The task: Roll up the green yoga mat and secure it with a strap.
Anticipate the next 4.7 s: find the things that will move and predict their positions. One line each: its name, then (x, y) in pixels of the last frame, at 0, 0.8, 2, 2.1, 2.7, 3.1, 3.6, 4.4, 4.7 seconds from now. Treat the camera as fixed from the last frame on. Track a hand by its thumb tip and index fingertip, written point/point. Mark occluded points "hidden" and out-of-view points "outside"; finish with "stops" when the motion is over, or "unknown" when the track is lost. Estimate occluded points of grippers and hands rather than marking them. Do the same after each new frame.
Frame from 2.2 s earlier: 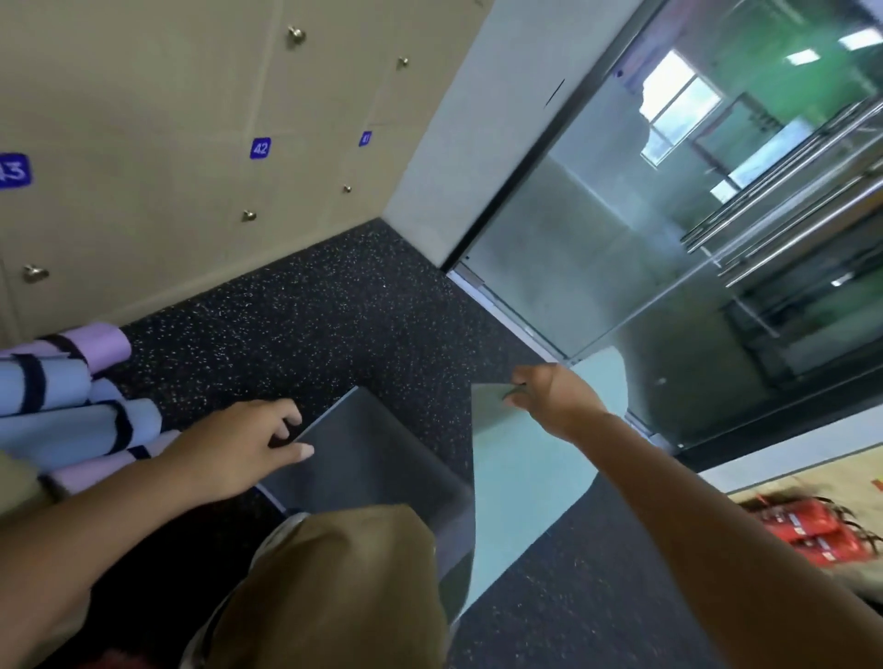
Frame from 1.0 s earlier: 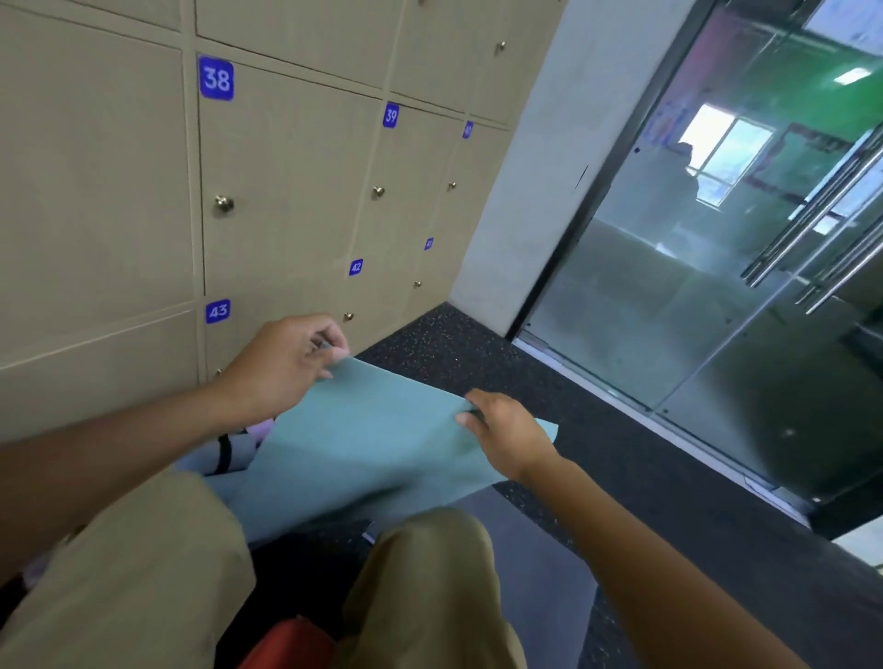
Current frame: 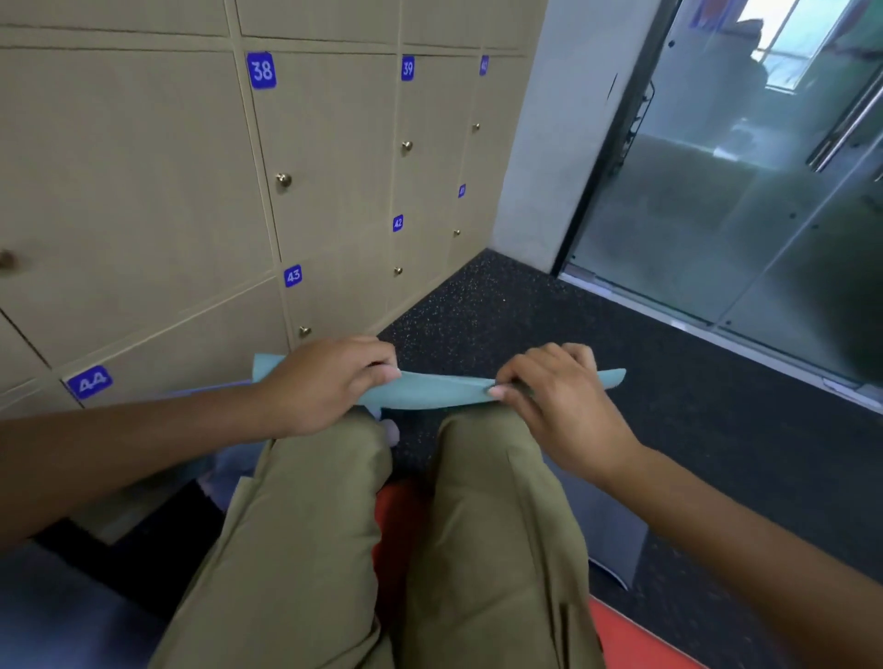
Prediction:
green yoga mat: (439, 392) (405, 522) (383, 528) (383, 527) (379, 493) (374, 472) (371, 452) (379, 443) (376, 437)
left hand: (396, 368)/(377, 386) (364, 627)/(323, 629) outside outside (352, 665)/outside (346, 640)/(290, 610) (342, 591)/(293, 606) (363, 569)/(317, 574) (353, 550)/(326, 558)
right hand: (498, 381)/(507, 391) (494, 653)/(501, 660) outside/(492, 662) outside/(495, 663) (457, 646)/(500, 641) (447, 603)/(489, 595) (437, 571)/(477, 569) (440, 585)/(491, 564) (442, 554)/(478, 540)

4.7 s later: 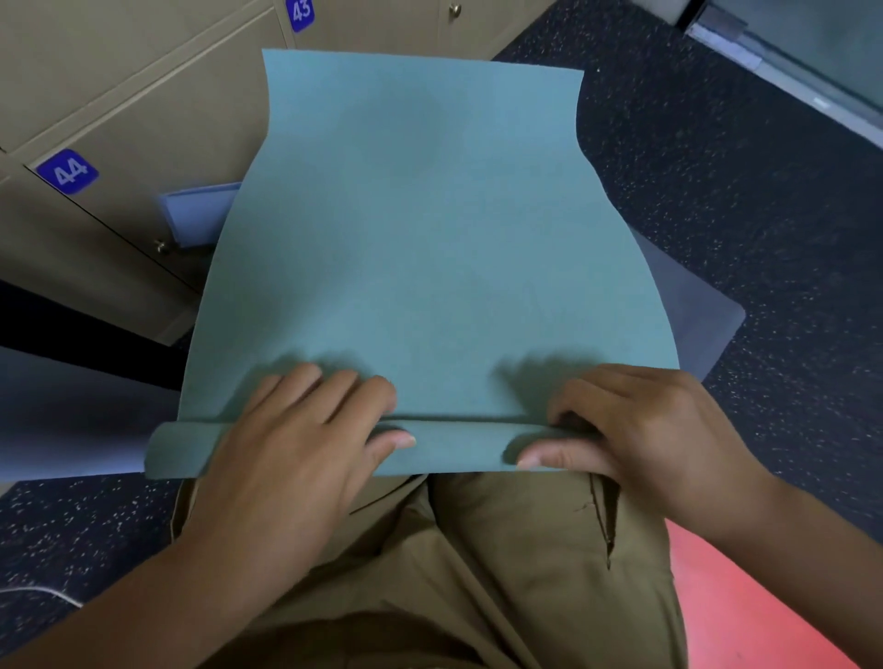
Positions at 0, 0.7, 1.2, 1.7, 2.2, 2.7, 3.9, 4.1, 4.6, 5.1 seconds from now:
green yoga mat: (430, 276) (437, 258) (433, 250) (435, 244) (435, 231) (439, 225) (448, 202) (450, 197) (443, 184) (441, 164)
left hand: (402, 428)/(367, 426) (411, 399)/(373, 419) (398, 375)/(380, 382) (414, 384)/(383, 367) (416, 341)/(394, 335) (419, 367)/(397, 323) (437, 274)/(420, 273) (439, 262)/(431, 257) (453, 283)/(433, 232) (453, 227)/(433, 214)
right hand: (521, 446)/(567, 422) (527, 389)/(564, 394) (520, 386)/(548, 373) (515, 345)/(541, 355) (512, 343)/(529, 341) (513, 306)/(530, 312) (499, 300)/(522, 265) (499, 285)/(514, 261) (502, 239)/(510, 240) (493, 244)/(509, 223)

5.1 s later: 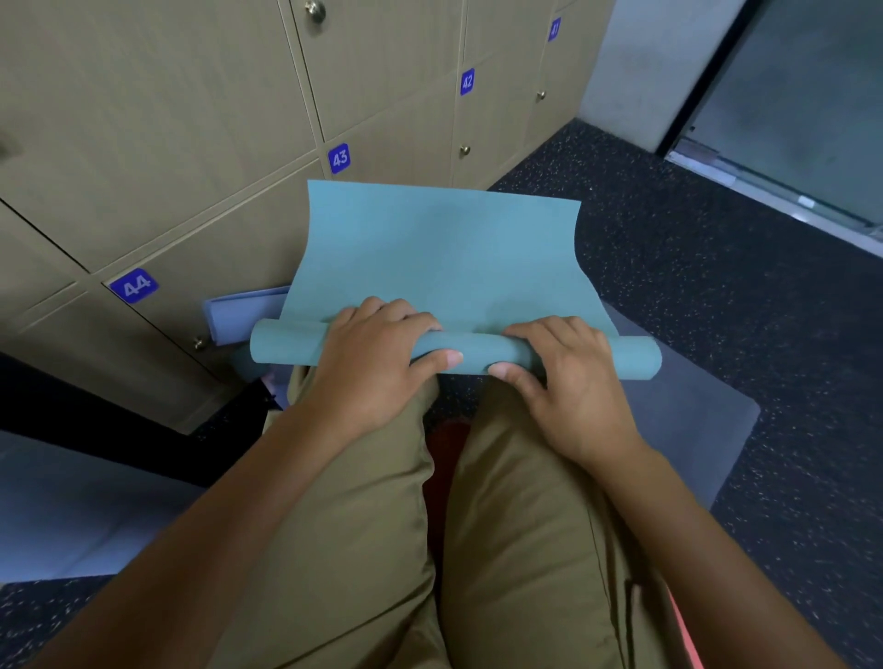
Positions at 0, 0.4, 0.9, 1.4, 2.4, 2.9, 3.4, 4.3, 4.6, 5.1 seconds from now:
green yoga mat: (448, 292) (453, 294) (454, 291) (455, 284) (487, 481) (473, 556) (472, 544) (466, 511) (458, 492) (461, 477)
left hand: (459, 347)/(442, 331) (446, 353)/(431, 316) (448, 307)/(438, 309) (458, 328)/(412, 283) (481, 594)/(434, 495) outside/(430, 622) outside/(456, 574) (447, 571)/(445, 515) (441, 582)/(435, 498) (457, 512)/(457, 452)
right hand: (494, 359)/(509, 339) (503, 318)/(510, 334) (501, 330)/(518, 314) (497, 300)/(525, 299) (547, 595)/(597, 493) outside/(559, 579) (520, 644)/(539, 582) (519, 556)/(512, 512) (511, 527)/(502, 502) (520, 529)/(524, 467)

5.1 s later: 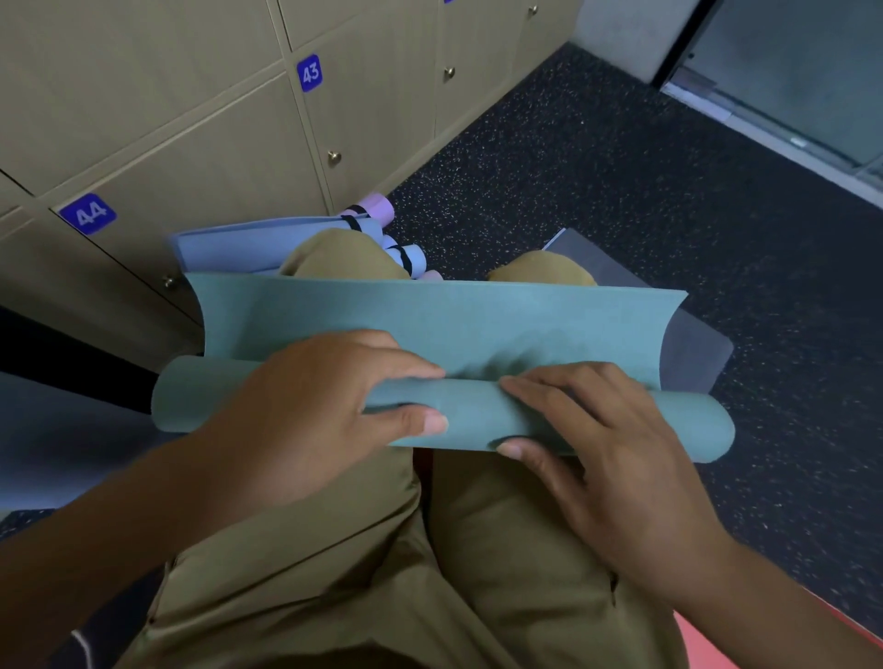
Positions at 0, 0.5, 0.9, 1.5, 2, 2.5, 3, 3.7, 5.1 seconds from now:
green yoga mat: (448, 389) (454, 369) (459, 354) (461, 330) (454, 300) (446, 277) (434, 257) (654, 57) (538, 306)
left hand: (446, 416)/(445, 367) (441, 427)/(430, 374) (448, 378)/(443, 335) (467, 372)/(457, 316) (467, 295)/(467, 270) (515, 288)/(501, 251) (533, 297)/(483, 242) (692, 119)/(648, 55) (621, 283)/(561, 207)
right hand: (507, 436)/(512, 381) (505, 378)/(496, 356) (528, 387)/(534, 339) (522, 344)/(517, 304) (545, 334)/(557, 282) (554, 298)/(550, 255) (577, 262)/(605, 234) outside (608, 201)/(638, 62)

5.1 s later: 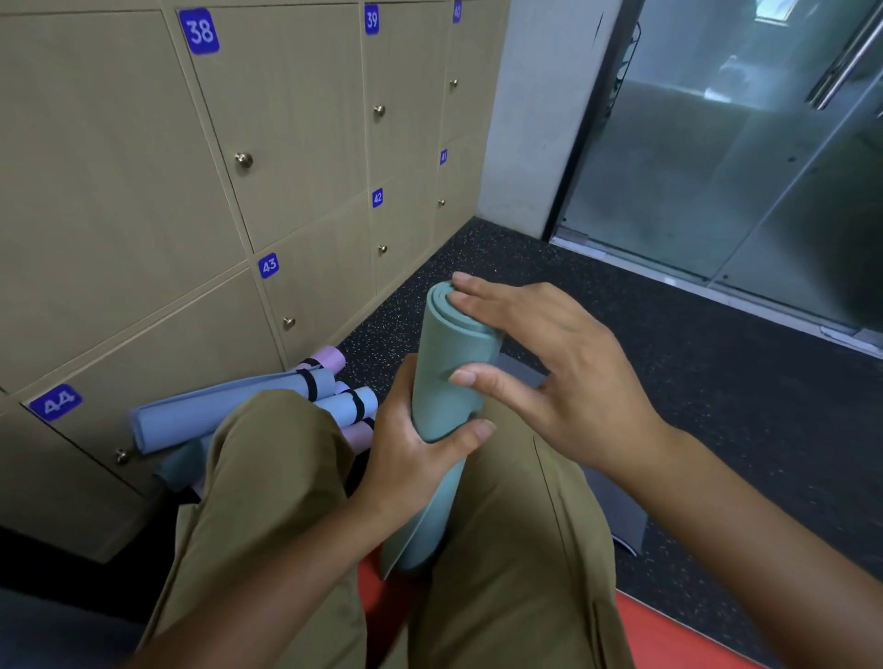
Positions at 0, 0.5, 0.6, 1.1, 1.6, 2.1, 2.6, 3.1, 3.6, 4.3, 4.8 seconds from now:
green yoga mat: (439, 435) (486, 424) (513, 415) (475, 447) (489, 452) (480, 451) (482, 452) (467, 450) (453, 446) stops
black elastic strap: hidden hidden hidden outside outside outside outside (757, 586) (686, 547) (714, 510) (664, 461)
left hand: (491, 411)/(452, 362) (556, 404)/(528, 354) (585, 402)/(546, 359) (656, 527)/(605, 456) (650, 538)/(590, 476) (650, 534)/(588, 473) (651, 536)/(591, 474) (641, 518)/(578, 465) (630, 501)/(566, 456) (633, 506)/(568, 459) (644, 489)/(576, 455)
right hand: (459, 368)/(460, 296) (579, 339)/(573, 282) (629, 343)/(624, 290) (787, 531)/(768, 498) outside outside outside (747, 548)/(741, 579) (707, 551)/(665, 526) (670, 519)/(676, 487) (620, 492)/(632, 446)

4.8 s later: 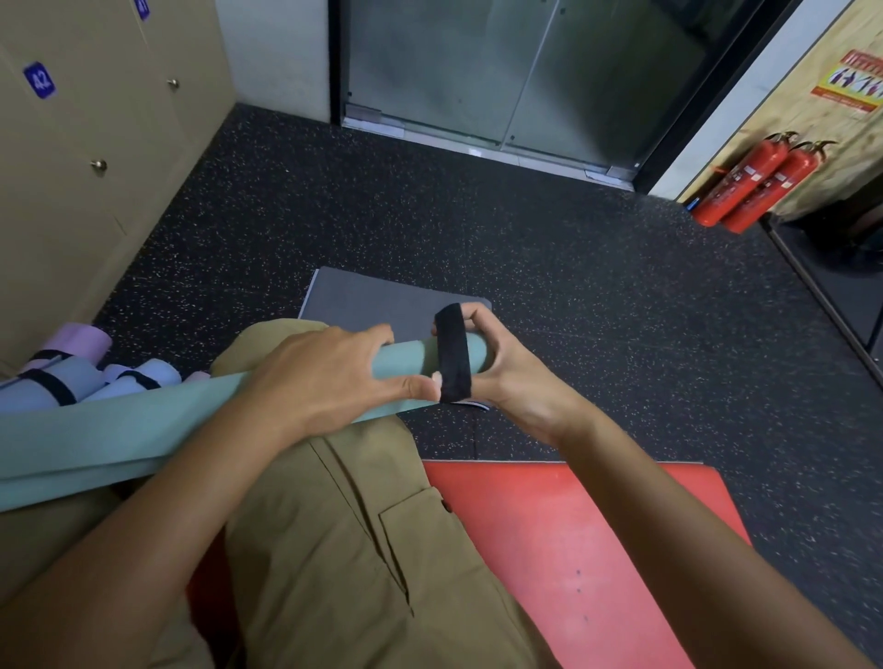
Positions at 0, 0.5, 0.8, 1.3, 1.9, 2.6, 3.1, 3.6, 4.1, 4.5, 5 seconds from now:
green yoga mat: (221, 414) (217, 412) (230, 408) (235, 373) (133, 337) outside outside outside outside outside outside
black elastic strap: (453, 353) (432, 380) (427, 373) (429, 337) (360, 283) (123, 172) (97, 267) (48, 322) (29, 328) (24, 321) (24, 321)
left hand: (447, 385)/(386, 366) (448, 384)/(443, 319) (475, 402)/(457, 336) (474, 344)/(450, 309) (364, 311)/(361, 266) (60, 289)/(48, 216) (56, 337)/(25, 291) (15, 371)/outside (46, 343)/outside (127, 331)/(102, 310) (174, 332)/(166, 335)
right hand: (434, 389)/(439, 334) (446, 398)/(443, 328) (445, 383)/(452, 325) (465, 330)/(463, 289) (401, 260)/(393, 222) (236, 168)/(240, 148) (257, 261)/(261, 254) (251, 317)/(255, 312) (246, 336)/(252, 333) (265, 359)/(272, 346) (279, 377)/(289, 345)

